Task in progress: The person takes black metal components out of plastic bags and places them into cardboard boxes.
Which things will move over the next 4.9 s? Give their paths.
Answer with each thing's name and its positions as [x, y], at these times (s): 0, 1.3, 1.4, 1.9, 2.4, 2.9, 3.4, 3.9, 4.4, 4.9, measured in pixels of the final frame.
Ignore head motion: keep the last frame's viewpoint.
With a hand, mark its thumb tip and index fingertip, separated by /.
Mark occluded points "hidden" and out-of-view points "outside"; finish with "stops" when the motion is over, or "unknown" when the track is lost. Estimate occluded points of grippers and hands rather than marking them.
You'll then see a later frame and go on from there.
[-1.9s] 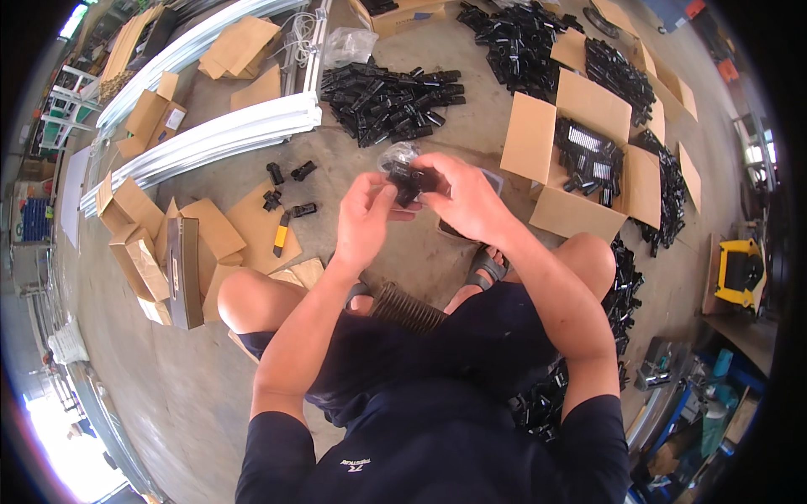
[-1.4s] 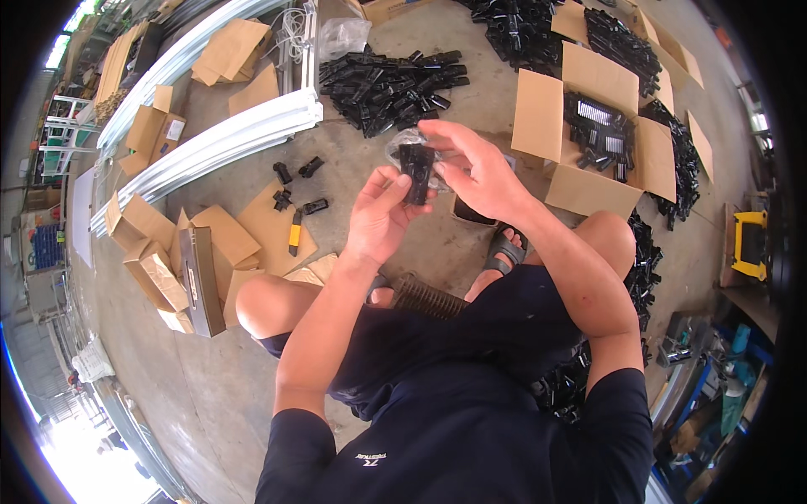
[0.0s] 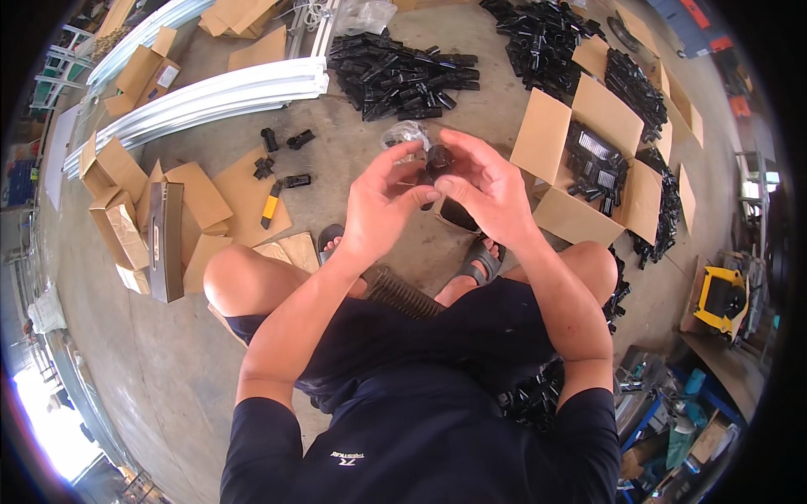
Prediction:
black metal pipe joint: [435, 166] [435, 165] [436, 166] [438, 168] [434, 171] [418, 156] [414, 151] [414, 163] [415, 159] [407, 152]
left hand: [434, 192]/[420, 146] [425, 188]/[419, 162] [425, 190]/[420, 163] [426, 189]/[422, 167] [422, 187]/[419, 171] [405, 169]/[403, 156] [402, 172]/[400, 156] [397, 185]/[396, 171] [394, 176]/[396, 164] [390, 166]/[391, 153]
right hand: [437, 186]/[444, 136] [443, 175]/[445, 137] [443, 178]/[444, 140] [446, 177]/[443, 141] [444, 167]/[442, 135] [429, 167]/[442, 162] [434, 168]/[447, 161] [419, 180]/[438, 174] [430, 170]/[446, 164] [418, 179]/[431, 146]

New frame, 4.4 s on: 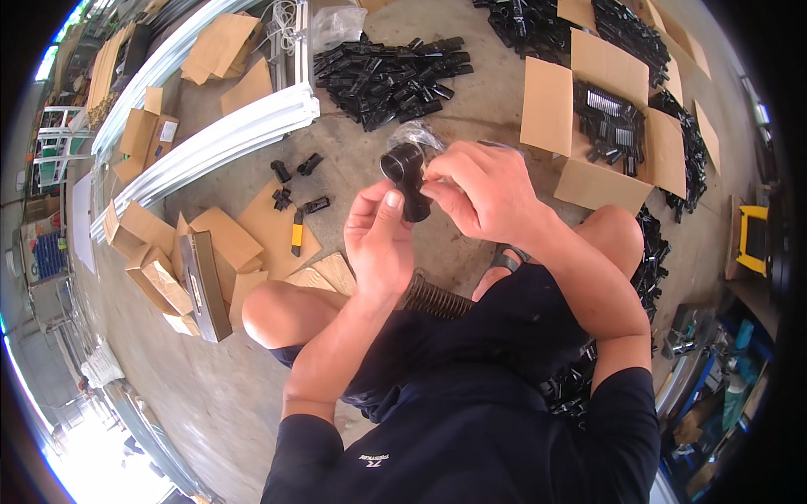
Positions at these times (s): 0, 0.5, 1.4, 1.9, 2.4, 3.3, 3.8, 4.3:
black metal pipe joint: [407, 178] [393, 172] [395, 181] [394, 177] [393, 168] [403, 187] [383, 161] [397, 176]
left hand: [392, 199]/[391, 186] [386, 189]/[385, 175] [404, 179]/[409, 160] [410, 187]/[415, 166] [410, 192]/[404, 164] [431, 216]/[414, 174] [393, 173]/[403, 157] [402, 173]/[410, 153]
right hand: [426, 185]/[439, 177] [417, 196]/[420, 161] [437, 205]/[408, 135] [437, 206]/[408, 130] [433, 178]/[436, 156] [439, 191]/[451, 180] [424, 190]/[418, 123] [438, 204]/[413, 126]

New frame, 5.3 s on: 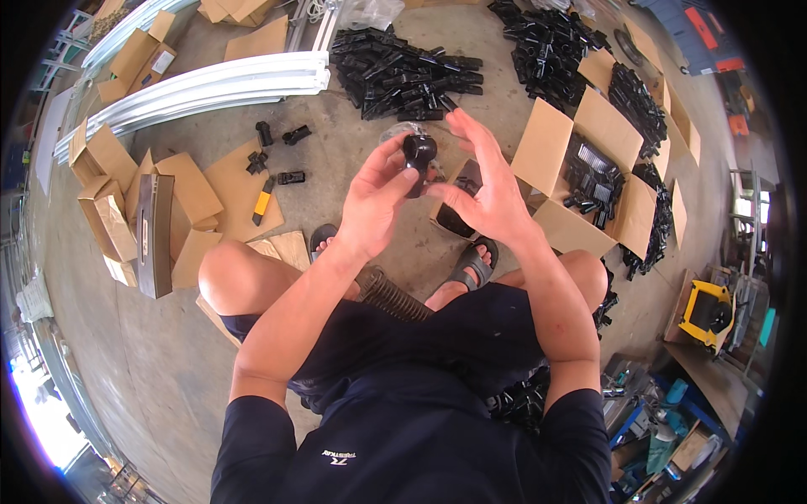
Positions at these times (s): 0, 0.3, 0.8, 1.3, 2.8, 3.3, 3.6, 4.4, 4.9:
black metal pipe joint: [419, 160] [382, 151] [272, 151] stops
black metal pipe joint: hidden hidden hidden hidden hidden [463, 189] [428, 171] [435, 174] [426, 168]
left hand: [413, 166]/[410, 136] [381, 152]/[372, 142] [372, 170]/[356, 156] [257, 196]/[249, 170] [239, 225]/[242, 209] [468, 177]/[476, 178] [415, 162]/[431, 159] [418, 173]/[435, 158] [415, 179]/[418, 151]
right hand: [439, 185]/[462, 113] [451, 168]/[465, 116] [452, 174]/[452, 137] [631, 161]/[628, 140] [603, 176]/[602, 160] [604, 159]/[603, 150] [564, 162]/[561, 155] [444, 162]/[446, 151] [431, 178]/[439, 153]

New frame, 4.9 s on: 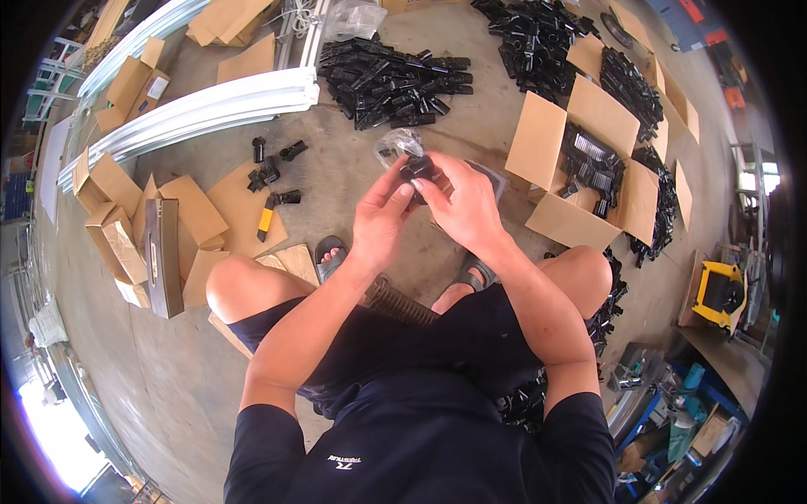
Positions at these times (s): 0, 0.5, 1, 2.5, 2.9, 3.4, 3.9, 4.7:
black metal pipe joint: [417, 175] [421, 172] [425, 173] [435, 171] [417, 164] [414, 174] [420, 178] [417, 187]
left hand: [408, 187]/[408, 158] [409, 182]/[408, 155] [420, 186]/[415, 155] [429, 195]/[406, 145] [418, 184]/[379, 137] [415, 192]/[388, 138] [410, 198]/[407, 147] [410, 204]/[413, 150]
right hand: [422, 184]/[429, 159] [430, 177]/[433, 153] [426, 178]/[429, 152] [434, 158]/[430, 154] [465, 187]/[471, 189] [450, 202]/[453, 195] [461, 187]/[468, 187] [433, 181]/[427, 173]

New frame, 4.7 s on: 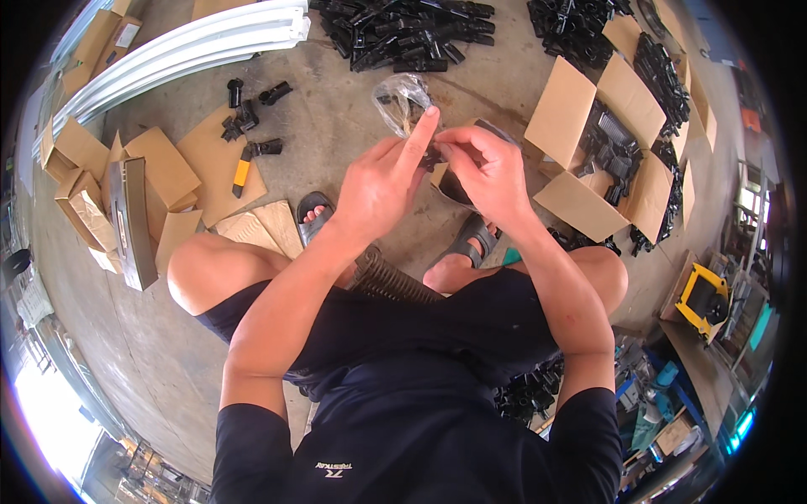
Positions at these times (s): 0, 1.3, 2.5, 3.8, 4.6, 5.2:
black metal pipe joint: [430, 155] [425, 146] [425, 153] [437, 127] [429, 69] [431, 83]
left hand: [417, 173]/[432, 110] [416, 165]/[419, 102] [417, 167]/[430, 108] [430, 146]/[418, 133] [408, 97]/[400, 96] [418, 98]/[412, 95]
right hand: [450, 149]/[443, 139] [397, 185]/[399, 179] [435, 158]/[430, 148] [431, 133]/[435, 130] [471, 60]/[467, 54] [459, 84]/[456, 70]

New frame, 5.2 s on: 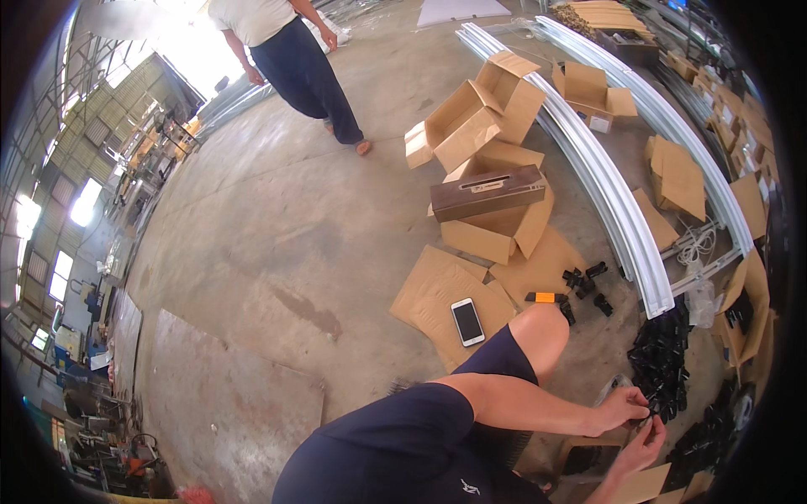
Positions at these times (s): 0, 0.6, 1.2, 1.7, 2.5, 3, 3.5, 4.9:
right hand: [652, 423]/[657, 417] [653, 422]/[658, 416] [651, 423]/[655, 418] [650, 426]/[654, 420] [654, 420]/[654, 420] [655, 422]/[653, 422] [656, 422]/[655, 423] [645, 422]/[644, 429]

